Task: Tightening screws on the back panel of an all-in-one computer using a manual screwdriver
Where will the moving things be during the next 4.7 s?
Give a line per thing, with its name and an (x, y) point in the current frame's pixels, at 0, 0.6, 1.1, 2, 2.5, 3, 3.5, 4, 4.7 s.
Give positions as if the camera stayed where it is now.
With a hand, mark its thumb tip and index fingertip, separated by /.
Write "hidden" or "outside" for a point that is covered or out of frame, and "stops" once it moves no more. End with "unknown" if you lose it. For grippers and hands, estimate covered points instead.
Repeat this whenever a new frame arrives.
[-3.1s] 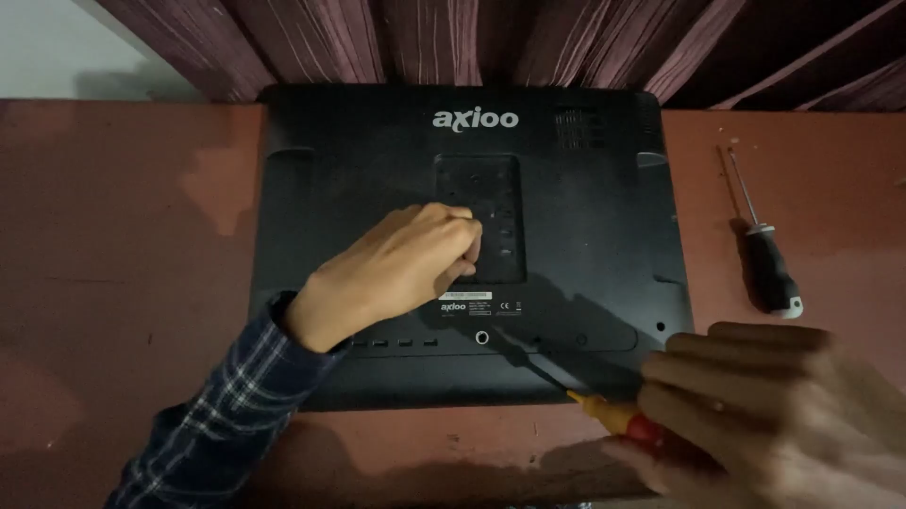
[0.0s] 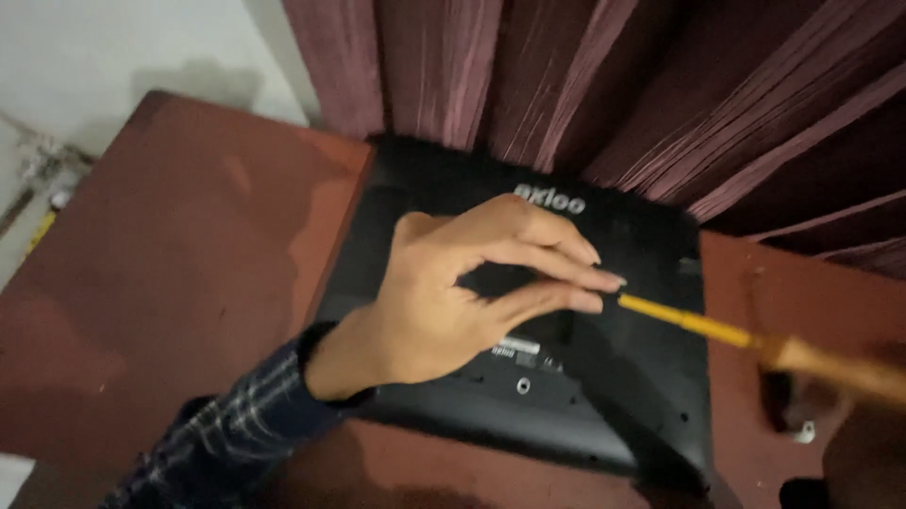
yellow screwdriver with red cap: (793, 356) (594, 367) (512, 424) (529, 449) (445, 416) (452, 412) (458, 419) (453, 422) (449, 421)
small black screw: (614, 297) (489, 384) (422, 431) hidden hidden hidden hidden hidden hidden
left hand: (599, 310)/(590, 272) (449, 383)/(462, 358) (441, 393)/(463, 365) (434, 443)/(442, 432) (451, 464)/(481, 346) (454, 448)/(477, 333) (435, 471)/(486, 351) (436, 465)/(478, 371) (440, 432)/(431, 418)
right hand: (871, 363)/(856, 369) (592, 383)/(648, 334) (507, 466)/(491, 422) (595, 454)/(597, 418) (450, 456)/(439, 404) (459, 432)/(455, 394) (485, 411)/(451, 416) (464, 469)/(449, 421) (472, 451)/(457, 415)

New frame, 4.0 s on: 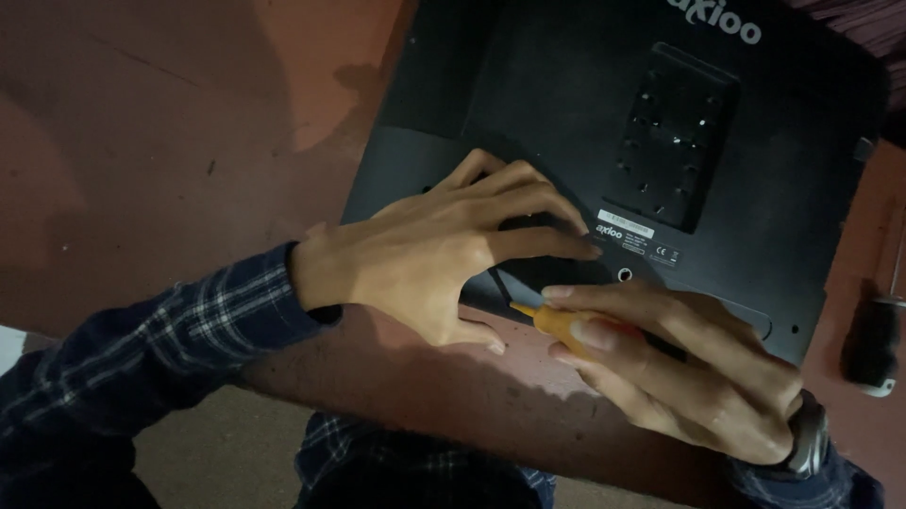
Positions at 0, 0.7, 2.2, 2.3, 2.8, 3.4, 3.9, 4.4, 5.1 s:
yellow screwdriver with red cap: (569, 328) (573, 330) (574, 343) (580, 344) (577, 346) (583, 348) (569, 349) (577, 348) (578, 345)
left hand: (507, 355)/(593, 259) (532, 329)/(525, 312) (523, 324)/(535, 314) (526, 327)/(535, 317) (531, 331)/(533, 317) (533, 331)/(535, 317) (524, 332)/(530, 316) (527, 328)/(528, 315) (518, 308)/(532, 312)
right hand: (566, 379)/(582, 335) (599, 370)/(595, 329) (590, 371)/(599, 376) (579, 376)/(609, 377) (575, 371)/(597, 378) (577, 382)/(598, 374) (577, 393)/(584, 397) (571, 383)/(598, 362) (580, 388)/(600, 371)

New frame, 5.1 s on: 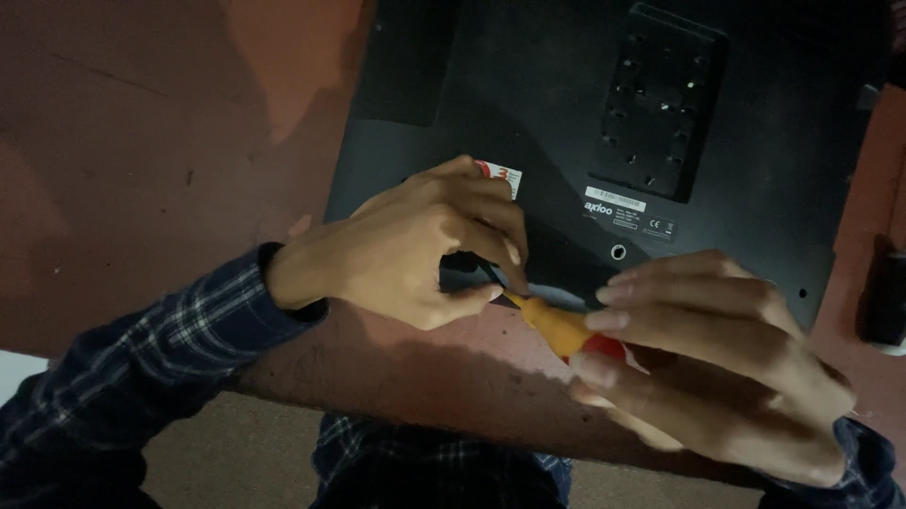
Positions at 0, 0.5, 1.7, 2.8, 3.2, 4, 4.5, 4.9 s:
right hand: (567, 375)/(585, 356) (567, 368)/(592, 363) (566, 369)/(584, 361) (559, 364)/(589, 357) (551, 369)/(591, 361) (568, 354)/(589, 362) (560, 373)/(580, 364) (553, 380)/(583, 366)

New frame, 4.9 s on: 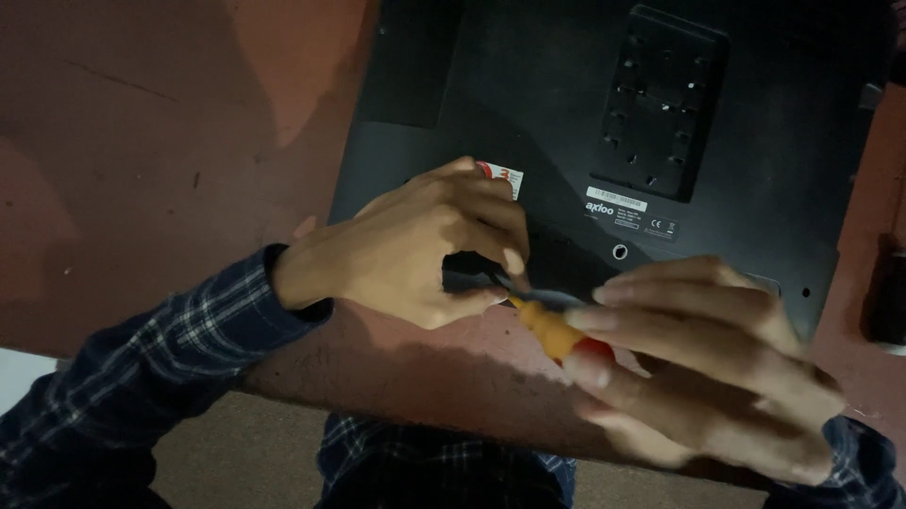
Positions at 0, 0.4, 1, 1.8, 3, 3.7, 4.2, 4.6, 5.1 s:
yellow screwdriver with red cap: (553, 332) (546, 327) (556, 329) (551, 323) (858, 107) outside outside outside outside
small black screw: hidden hidden hidden hidden hidden (861, 131) outside outside outside
left hand: (511, 300)/(515, 298) (514, 299)/(514, 295) (511, 299)/(515, 294) (513, 301)/(522, 298) (530, 282)/(546, 275) (840, 158)/(890, 122) outside outside outside
right hand: (554, 377)/(583, 364) (581, 371)/(584, 355) (570, 352)/(589, 361) (579, 366)/(568, 350) (824, 119)/outside outside outside outside outside

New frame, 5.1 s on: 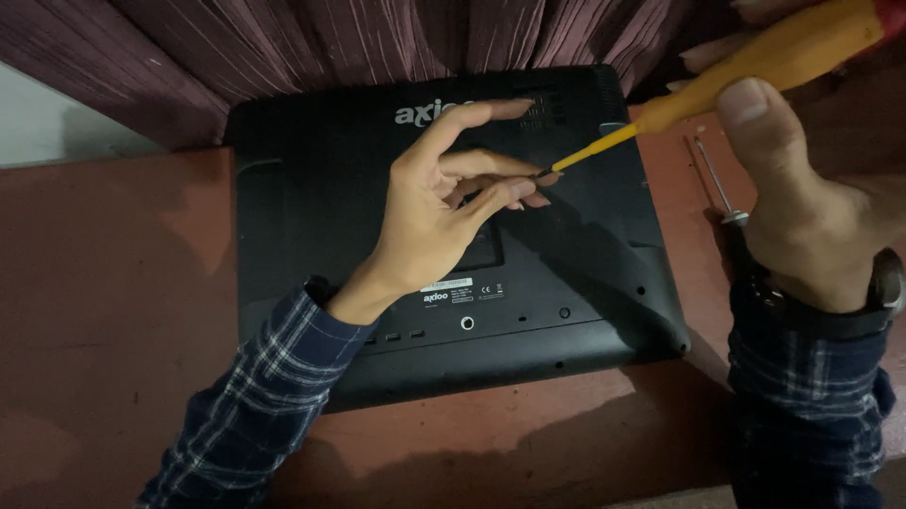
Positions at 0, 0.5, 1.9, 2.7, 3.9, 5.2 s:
yellow screwdriver with red cap: (722, 85) (712, 84) outside outside outside outside
black Axioo all-in-one computer: (446, 233) (446, 233) (455, 235) (460, 210) (481, 179) (481, 179)
small black screw: (545, 173) (538, 174) (699, 53) outside hidden hidden
left hand: (533, 189)/(524, 113) (533, 187)/(520, 112) (515, 121)/(484, 73) (560, 85)/(552, 32) (631, 49)/(637, 40) (625, 57)/(629, 51)
right hand: (729, 76)/(748, 23) (706, 80)/(742, 28) outside outside outside outside

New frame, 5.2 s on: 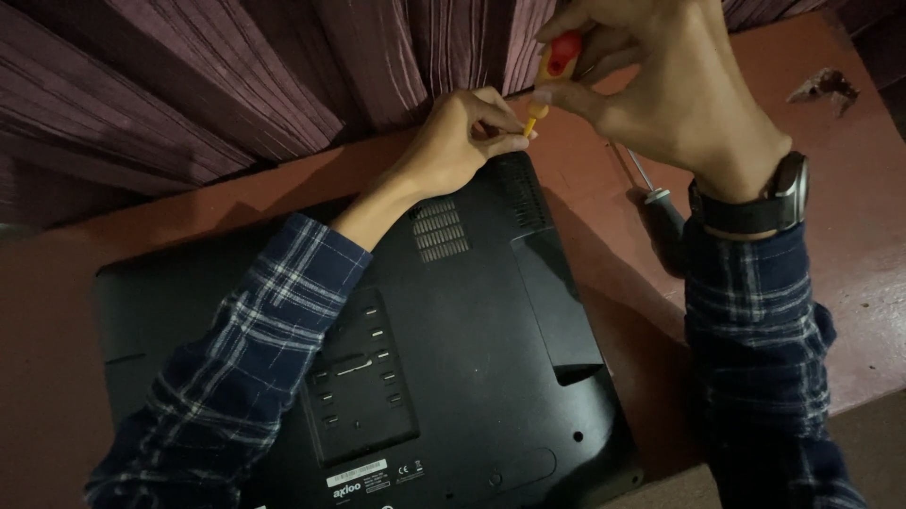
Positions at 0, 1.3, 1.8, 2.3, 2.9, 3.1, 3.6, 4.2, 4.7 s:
right hand: (534, 86)/(547, 38) (555, 58)/(561, 46) (567, 62)/(567, 42) (538, 66)/(577, 56) (545, 54)/(576, 47) (535, 61)/(588, 47) (555, 46)/(570, 38) (579, 46)/(562, 46) (555, 58)/(579, 44)

